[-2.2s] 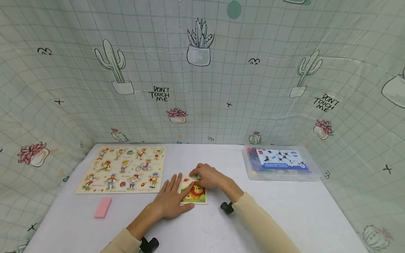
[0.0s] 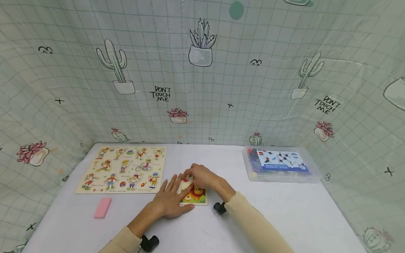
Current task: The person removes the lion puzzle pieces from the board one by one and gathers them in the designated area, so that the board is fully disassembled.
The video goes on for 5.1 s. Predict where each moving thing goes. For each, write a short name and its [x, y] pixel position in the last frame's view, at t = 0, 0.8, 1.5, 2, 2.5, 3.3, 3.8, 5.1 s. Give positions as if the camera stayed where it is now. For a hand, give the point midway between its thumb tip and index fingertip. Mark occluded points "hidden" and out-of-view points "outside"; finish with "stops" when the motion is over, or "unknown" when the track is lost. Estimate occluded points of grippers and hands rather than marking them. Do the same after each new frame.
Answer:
cream puzzle piece with red mark: [186, 181] [186, 181] [186, 181] [187, 182] [186, 182] [186, 182] [185, 181] [213, 176]
right hand: [190, 178] [190, 179] [189, 179] [189, 178] [187, 176] [185, 178] [184, 179] [213, 172]

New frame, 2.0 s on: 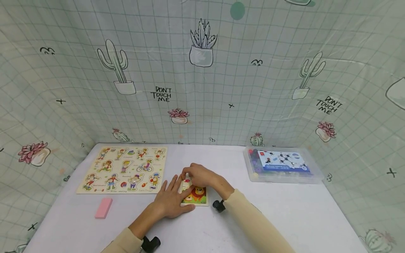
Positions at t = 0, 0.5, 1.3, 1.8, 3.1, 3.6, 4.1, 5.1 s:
cream puzzle piece with red mark: [187, 182] [187, 182] [186, 183] [186, 182] [213, 177] [212, 182] stops
right hand: [190, 179] [188, 177] [185, 178] [184, 180] [214, 172] [213, 177] stops

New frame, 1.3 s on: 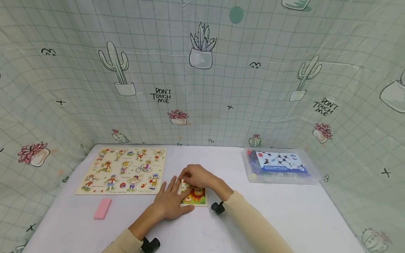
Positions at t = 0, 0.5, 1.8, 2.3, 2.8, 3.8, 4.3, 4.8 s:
cream puzzle piece with red mark: [185, 183] [185, 182] [212, 177] [211, 182] stops
right hand: [185, 179] [184, 180] [213, 173] [212, 178] stops

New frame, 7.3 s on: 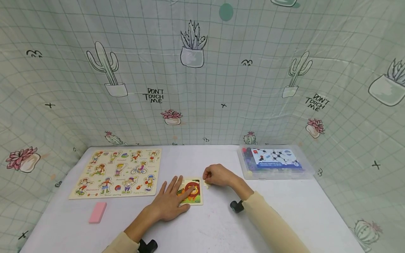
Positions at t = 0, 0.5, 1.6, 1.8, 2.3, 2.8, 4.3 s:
right hand: [207, 180] [206, 179] [190, 177] stops

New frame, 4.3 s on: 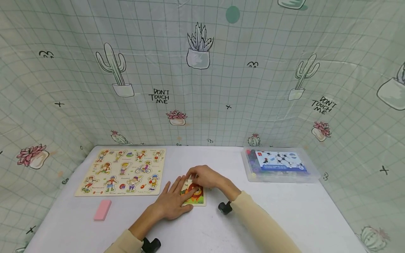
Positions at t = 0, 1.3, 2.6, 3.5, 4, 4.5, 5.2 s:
cream puzzle piece with brown mane: [192, 183] [192, 183] [192, 181] [208, 180] [217, 183] stops
right hand: [191, 179] [193, 180] [193, 177] [208, 176] [217, 179] [221, 179] [221, 180]

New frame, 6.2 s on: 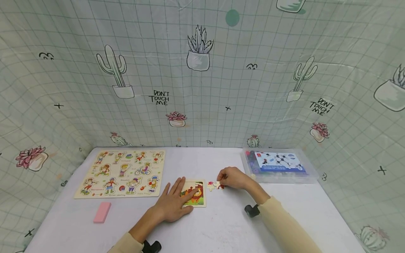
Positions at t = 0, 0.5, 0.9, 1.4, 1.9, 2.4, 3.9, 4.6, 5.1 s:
right hand: [221, 181] [219, 183] [220, 184] [220, 184] [219, 183] [211, 180] [202, 183] [200, 187] [199, 185]

